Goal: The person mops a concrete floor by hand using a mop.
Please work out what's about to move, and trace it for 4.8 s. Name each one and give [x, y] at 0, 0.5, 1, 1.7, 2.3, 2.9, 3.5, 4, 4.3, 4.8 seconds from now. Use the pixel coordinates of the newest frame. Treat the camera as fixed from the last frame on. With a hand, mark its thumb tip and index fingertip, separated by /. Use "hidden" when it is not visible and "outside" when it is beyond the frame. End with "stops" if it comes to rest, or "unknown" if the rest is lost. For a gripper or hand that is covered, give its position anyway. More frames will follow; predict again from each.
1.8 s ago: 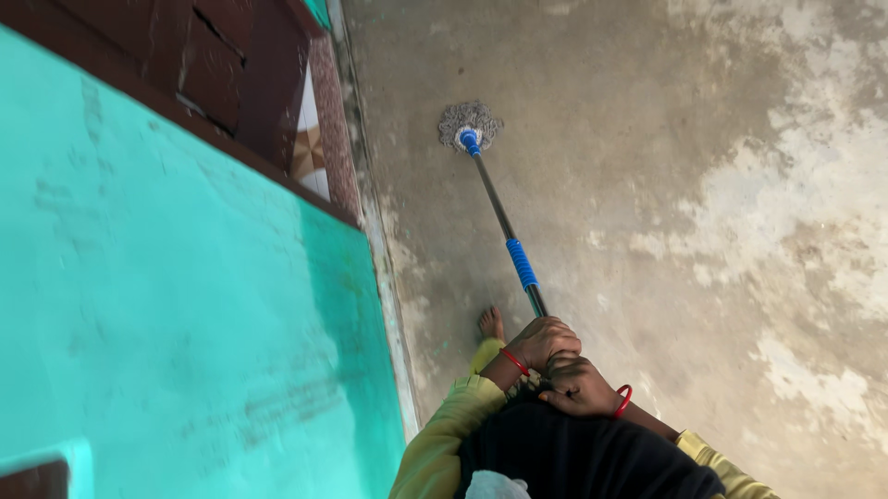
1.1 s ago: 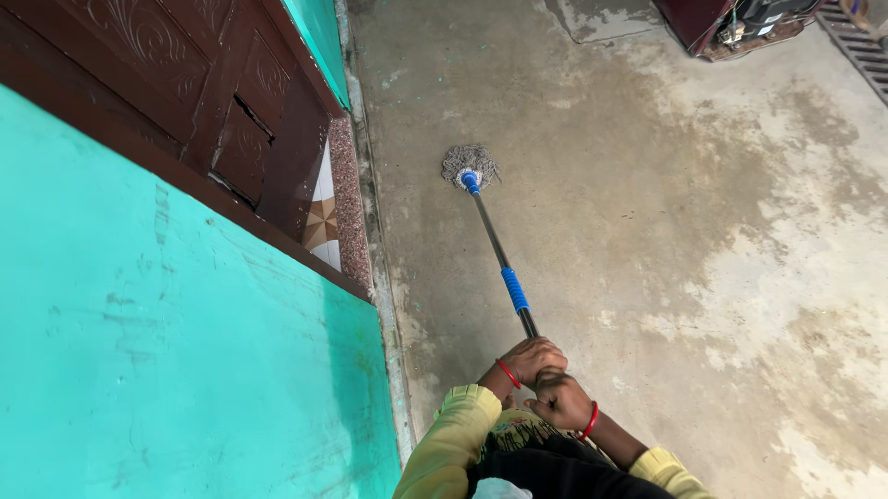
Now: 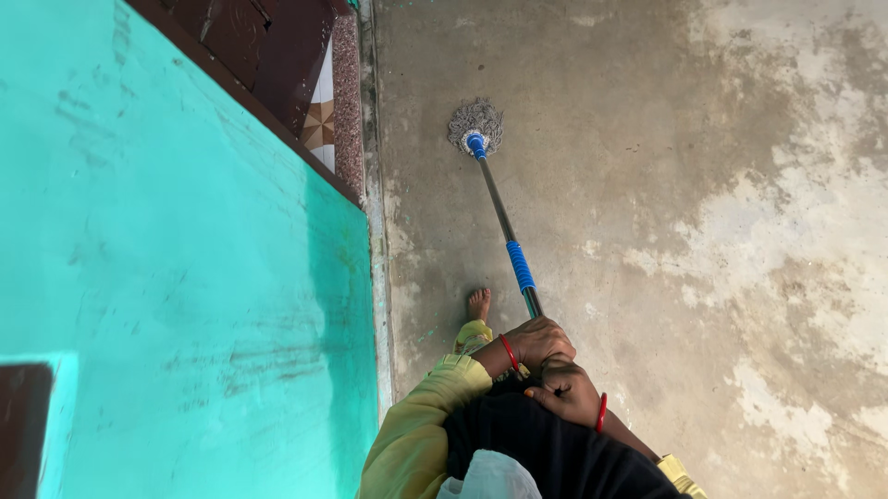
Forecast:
string mop with blue and steel handle: [502, 216] [481, 144] [492, 150] [507, 222] [462, 131] [465, 133] [450, 195] [432, 150] [434, 118] [436, 101]
left hand: [555, 369]/[551, 359] [517, 274]/[513, 267] [525, 288]/[523, 280] [560, 383]/[561, 371] [493, 275]/[488, 267] [494, 260]/[492, 251] [488, 328]/[476, 308] [464, 283]/[459, 279] [451, 245]/[443, 243] [474, 233]/[463, 234]
right hand: [530, 393]/[556, 396] [492, 284]/[511, 288] [501, 296]/[522, 303] [542, 397]/[573, 406] [461, 280]/[480, 284] [469, 262]/[455, 247] [486, 495]/[501, 466] [409, 319]/[434, 317] [400, 272]/[416, 274] [417, 245]/[435, 254]

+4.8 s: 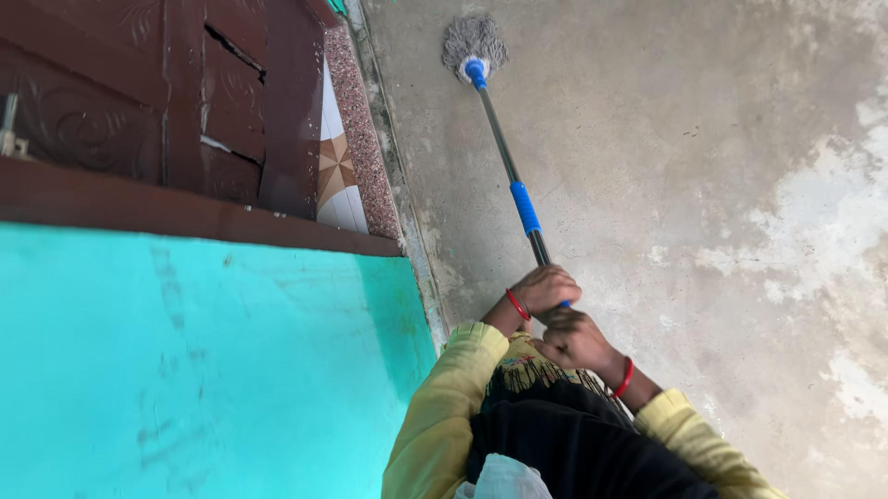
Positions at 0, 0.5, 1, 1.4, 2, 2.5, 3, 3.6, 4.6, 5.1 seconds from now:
string mop with blue and steel handle: [506, 158] [562, 298] [543, 276] [508, 176] [524, 163] [630, 316] [587, 281] [524, 143] [570, 289] [507, 184]
left hand: [577, 299]/[564, 301] [655, 461]/[654, 443] [631, 444]/[630, 435] [586, 321]/[578, 313] [606, 304]/[603, 293] outside [715, 450]/[703, 440] [622, 267]/[613, 265] [722, 453]/[712, 442] [629, 314]/[603, 310]
right hand: [536, 347]/[557, 351] outside outside [553, 365]/[573, 363] [575, 340]/[600, 342] outside outside [599, 290]/[613, 295] outside [593, 346]/[604, 343]

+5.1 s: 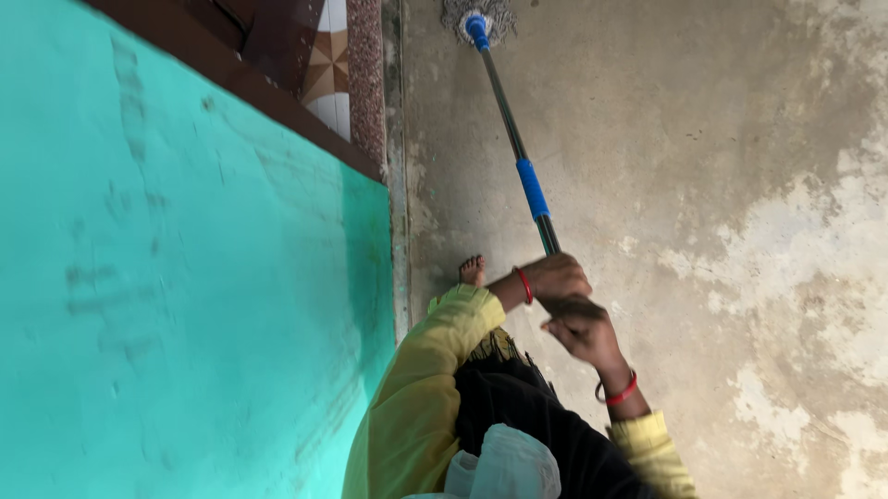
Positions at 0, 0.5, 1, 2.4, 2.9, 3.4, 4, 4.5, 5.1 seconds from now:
string mop with blue and steel handle: [515, 139] [513, 112] [514, 270] [571, 256] [597, 324] [535, 173] [513, 86] [538, 201] [503, 296]
left hand: [587, 307]/[564, 296] [562, 269]/[552, 263] [545, 460]/[546, 446] [602, 424]/[599, 415] [633, 484]/[636, 475] [586, 329]/[577, 323] [561, 226]/[557, 227] [577, 334]/[579, 331] [517, 418]/[494, 402]
right hand: [544, 327]/[556, 327] [519, 295]/[530, 294] outside [561, 463]/[573, 463] outside [553, 378]/[568, 380] [520, 263]/[525, 260] [535, 378]/[547, 379] [525, 353]/[526, 332]

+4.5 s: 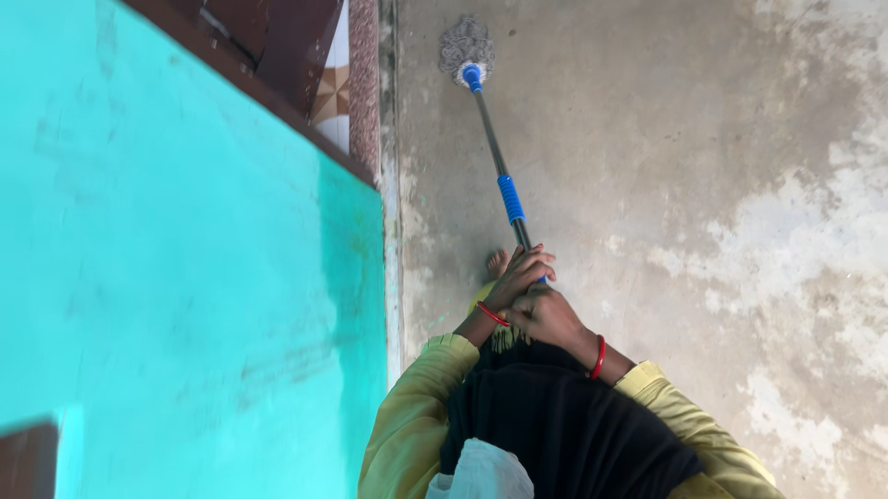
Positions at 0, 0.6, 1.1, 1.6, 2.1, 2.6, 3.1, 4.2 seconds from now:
string mop with blue and steel handle: [498, 158] [460, 220] [451, 201] [439, 148] [479, 63] [490, 102] [480, 197] [530, 69]
left hand: [549, 282]/[551, 279] [483, 338]/[461, 323] [404, 404]/[403, 346] [411, 320]/[405, 311] [457, 190]/[451, 154] [448, 209]/[458, 218] [436, 320]/[442, 324] [494, 186]/[498, 188]
right hand: [507, 316]/[519, 318] [493, 287]/[494, 271] [424, 281]/[428, 280] [422, 238]/[427, 239] [458, 153]/[456, 152] [455, 181]/[454, 182] [455, 277]/[453, 275] [490, 154]/[494, 160]

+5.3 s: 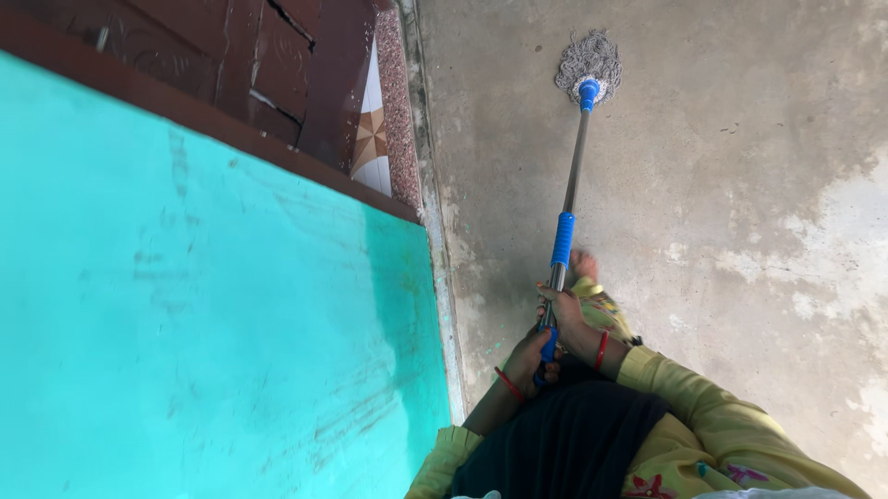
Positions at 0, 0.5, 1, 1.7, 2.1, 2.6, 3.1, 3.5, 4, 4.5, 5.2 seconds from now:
string mop with blue and steel handle: [572, 191] [594, 94] [609, 69] [622, 203] [625, 206] [653, 124] [660, 93] [658, 153] [645, 219] [650, 173] [669, 84]
left hand: [546, 328]/[553, 329] [560, 222]/[565, 223] [588, 197]/[587, 198] [570, 325]/[572, 329] [591, 332]/[594, 337] [626, 246]/[628, 252] [629, 210]/[631, 222] [620, 263]/[620, 272] [601, 327]/[607, 346] [610, 299]/[611, 306] [636, 204]/[636, 214]
right hand: [541, 287]/[542, 285] [552, 196]/[556, 196] [579, 166]/[574, 165] [568, 282]/[564, 278] [583, 290]/[588, 291] [613, 212]/[615, 217] [617, 176]/[620, 185] [609, 229]/[608, 234] [596, 297]/[593, 299] [593, 266]/[597, 262] [618, 174]/[621, 176]

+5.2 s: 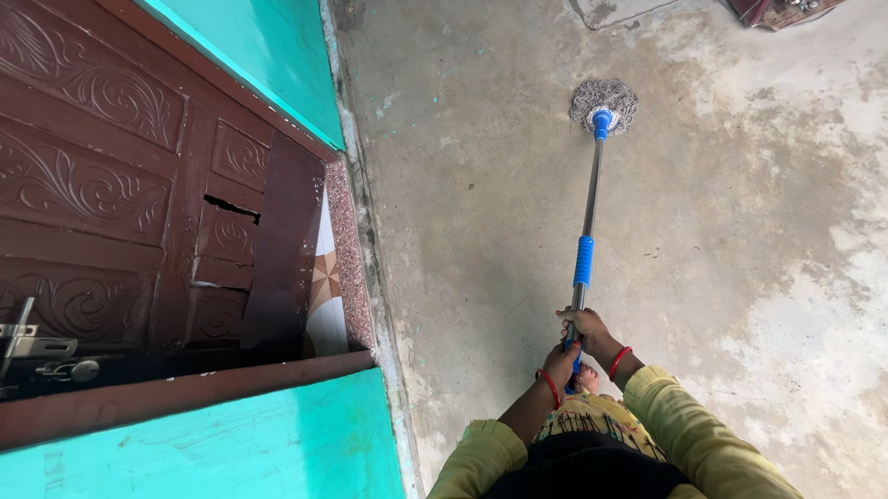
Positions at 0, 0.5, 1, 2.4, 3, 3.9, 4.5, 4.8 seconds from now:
string mop with blue and steel handle: [590, 218] [578, 285] [566, 330] [584, 241] [590, 368] [594, 223] [617, 243] [636, 327]
left hand: [576, 341]/[579, 350] [554, 406]/[560, 413] [536, 464]/[541, 477] [557, 371]/[559, 374] outside [569, 358]/[570, 349] [590, 390]/[584, 371] [602, 488]/[598, 466]
right hand: [554, 309]/[559, 308] [534, 371]/[538, 372] [523, 424]/[528, 425] [540, 330]/[547, 329] [556, 450]/[580, 431] [554, 310]/[574, 298] [575, 337]/[599, 323] [584, 417]/[607, 400]

